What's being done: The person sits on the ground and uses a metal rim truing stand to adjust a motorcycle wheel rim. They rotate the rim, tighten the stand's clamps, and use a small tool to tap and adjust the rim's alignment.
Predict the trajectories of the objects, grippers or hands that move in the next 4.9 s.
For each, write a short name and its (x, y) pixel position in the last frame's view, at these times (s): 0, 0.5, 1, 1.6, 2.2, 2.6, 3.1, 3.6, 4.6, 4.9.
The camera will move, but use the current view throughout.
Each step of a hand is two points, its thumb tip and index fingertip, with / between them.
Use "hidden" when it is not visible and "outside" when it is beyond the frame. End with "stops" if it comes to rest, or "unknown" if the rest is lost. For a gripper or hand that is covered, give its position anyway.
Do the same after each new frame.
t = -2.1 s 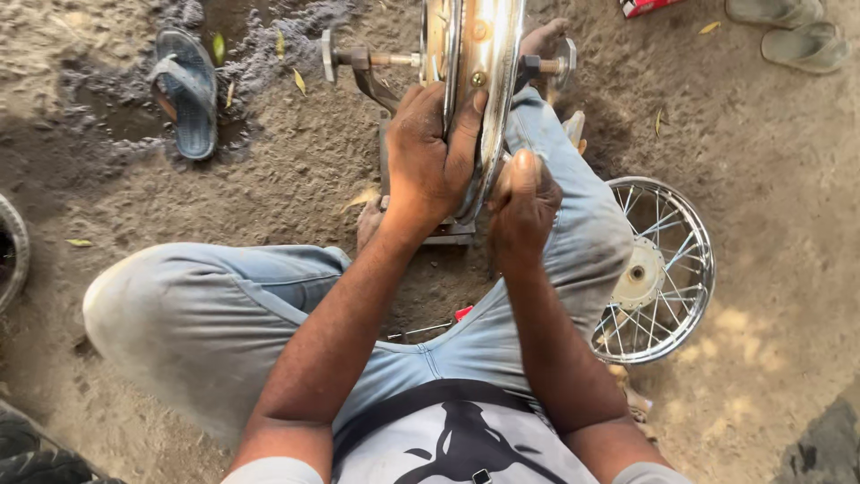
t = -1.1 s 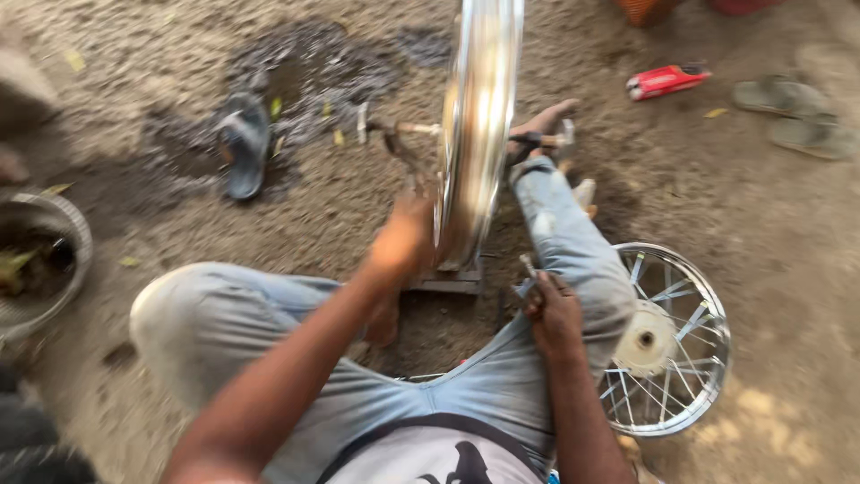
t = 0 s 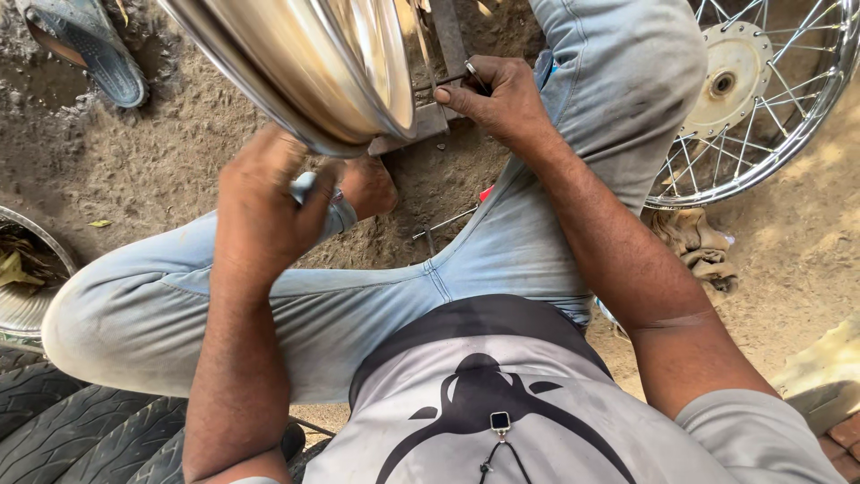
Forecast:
chrome spoked motorcycle wheel: (316, 60) (323, 72) (386, 114) (404, 97) (320, 85) (329, 96) (330, 99) (332, 97) (306, 83) (327, 72)
small metal spoke wrench: (474, 74) (478, 75) hidden hidden (473, 75) (474, 75) (474, 74) (474, 75) (459, 69) (453, 67)
left hand: (337, 167)/(328, 134) (377, 155)/(371, 138) (368, 146)/(346, 131) (397, 141)/(369, 125) (343, 138)/(286, 125) (354, 140)/(314, 125) (369, 153)/(338, 134) (373, 150)/(361, 137) (331, 152)/(319, 135) (343, 135)/(333, 116)
right hand: (438, 95)/(464, 101) (439, 96)/(457, 98) (456, 78)/(472, 90) (456, 78)/(461, 85) (433, 95)/(464, 100) (435, 97)/(461, 100) (436, 95)/(462, 99) (434, 95)/(459, 98) (456, 64)/(461, 60) (459, 79)/(455, 60)

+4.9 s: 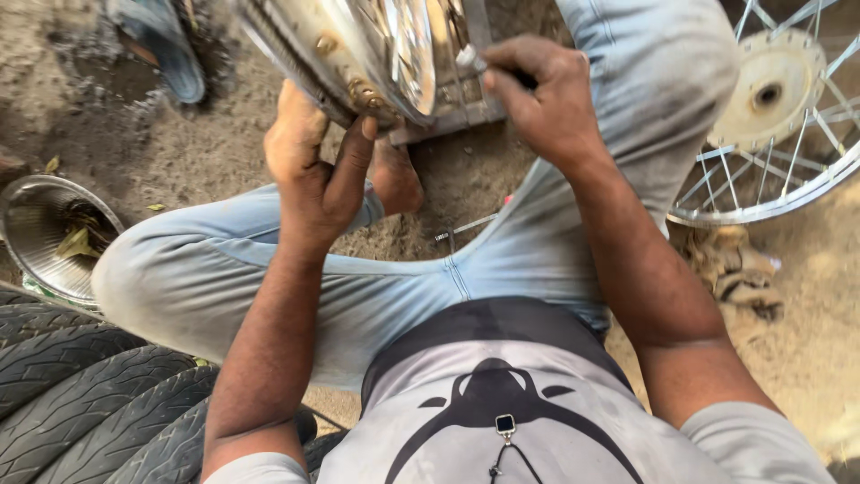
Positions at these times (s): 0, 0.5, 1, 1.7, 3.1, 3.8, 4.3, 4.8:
chrome spoked motorcycle wheel: (356, 54) outside outside outside outside outside outside outside
small metal spoke wrench: (481, 63) outside outside outside hidden hidden hidden hidden
left hand: (368, 115)/(359, 96) (358, 25)/outside outside outside outside outside outside outside
right hand: (486, 74)/(483, 56) outside outside outside outside outside outside outside

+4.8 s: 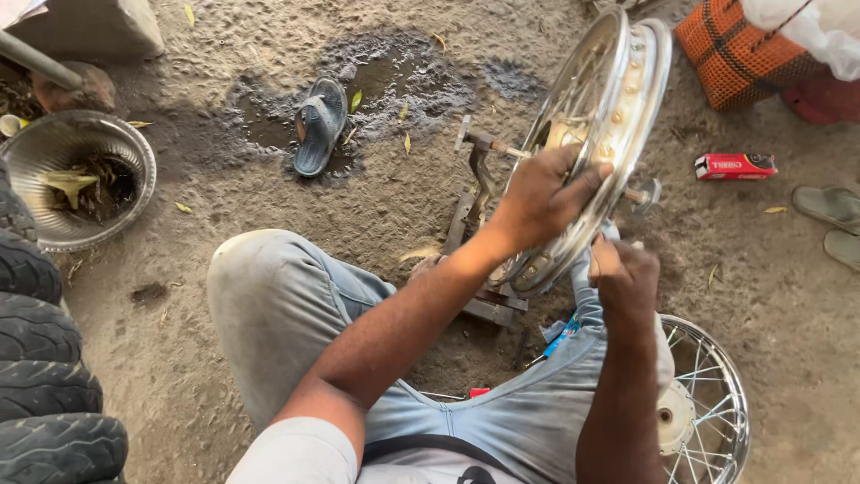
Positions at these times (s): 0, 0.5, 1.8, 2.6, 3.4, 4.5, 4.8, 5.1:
chrome spoked motorcycle wheel: (591, 148) (593, 166) (535, 273) (505, 262) (558, 269) (558, 269) (558, 269) (550, 275)
small metal spoke wrench: hidden (597, 313) (585, 333) (556, 301) hidden hidden hidden hidden
left hand: (629, 158)/(615, 169) (653, 103)/(664, 76) (459, 263)/(459, 254) (458, 290)/(464, 275) (471, 275)/(471, 275) (473, 271)/(480, 262) (473, 271)/(480, 263) (475, 280)/(477, 269)
right hand: (604, 242)/(591, 272) (604, 310)/(588, 340) (582, 335)/(579, 320) (531, 289)/(532, 297) (553, 289)/(545, 299) (553, 289)/(548, 306) (552, 287)/(545, 307) (557, 287)/(550, 299)

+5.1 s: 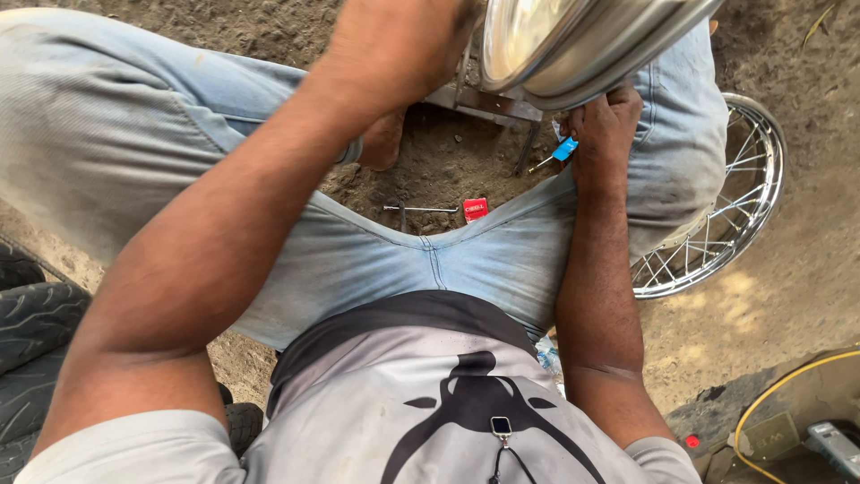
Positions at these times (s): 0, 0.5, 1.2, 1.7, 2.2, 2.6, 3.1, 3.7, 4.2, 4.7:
chrome spoked motorcycle wheel: (585, 40) (569, 49) (538, 67) (542, 29) outside outside outside outside outside outside
small metal spoke wrench: hidden (588, 112) (577, 87) (569, 68) (561, 75) (567, 75) (554, 87) stops
right hand: (590, 59)/(576, 79) (607, 54)/(576, 69) (563, 56)/(555, 92) (550, 46)/(541, 85) (515, 72)/(533, 93) (546, 62)/(542, 110) (514, 82)/(534, 120) (515, 83)/(537, 122) (514, 82)/(532, 120) (514, 82)/(530, 118)

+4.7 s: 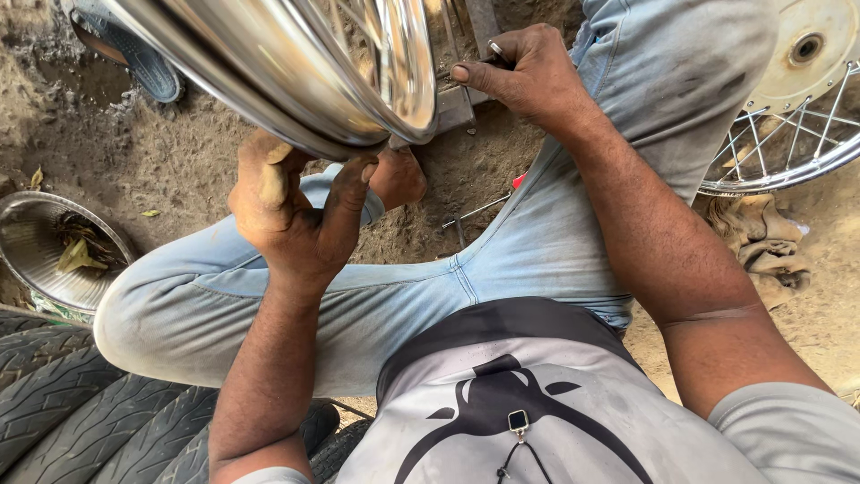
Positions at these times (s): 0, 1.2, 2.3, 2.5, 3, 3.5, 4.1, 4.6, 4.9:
chrome spoked motorcycle wheel: (296, 70) (304, 79) (332, 33) outside outside outside outside outside outside
small metal spoke wrench: (499, 52) (500, 53) (508, 25) outside outside hidden hidden outside outside
left hand: (363, 156)/(319, 127) (387, 148)/(380, 131) (336, 106)/(320, 81) (276, 19)/(281, 3) outside outside outside outside outside
right hand: (458, 76)/(500, 91) (457, 75)/(497, 90) (511, 32)/(499, 10) outside outside outside outside outside outside

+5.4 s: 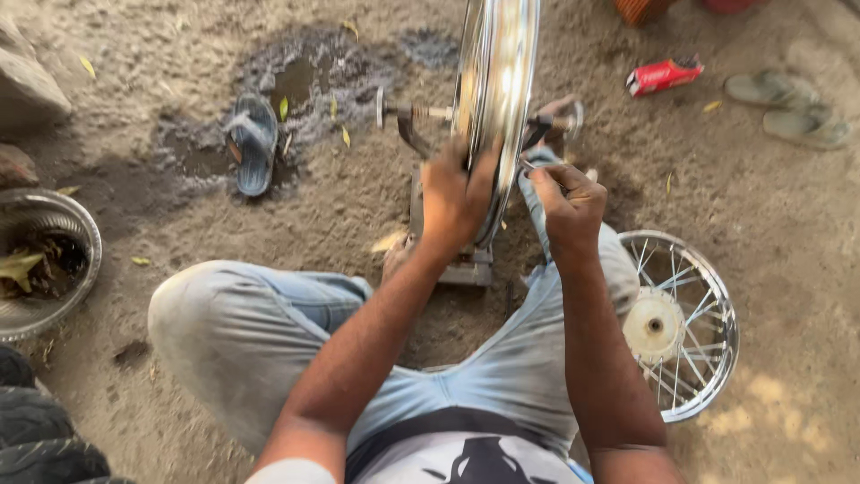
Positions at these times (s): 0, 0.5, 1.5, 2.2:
chrome spoked motorcycle wheel: (494, 114) (496, 103) (492, 87) (498, 89)
left hand: (494, 144)/(479, 149) (492, 149)/(481, 140) (499, 141)/(495, 137) (502, 136)/(495, 140)
right hand: (540, 174)/(532, 174) (537, 156)/(532, 147) (533, 137)/(527, 158) (505, 188)/(553, 181)

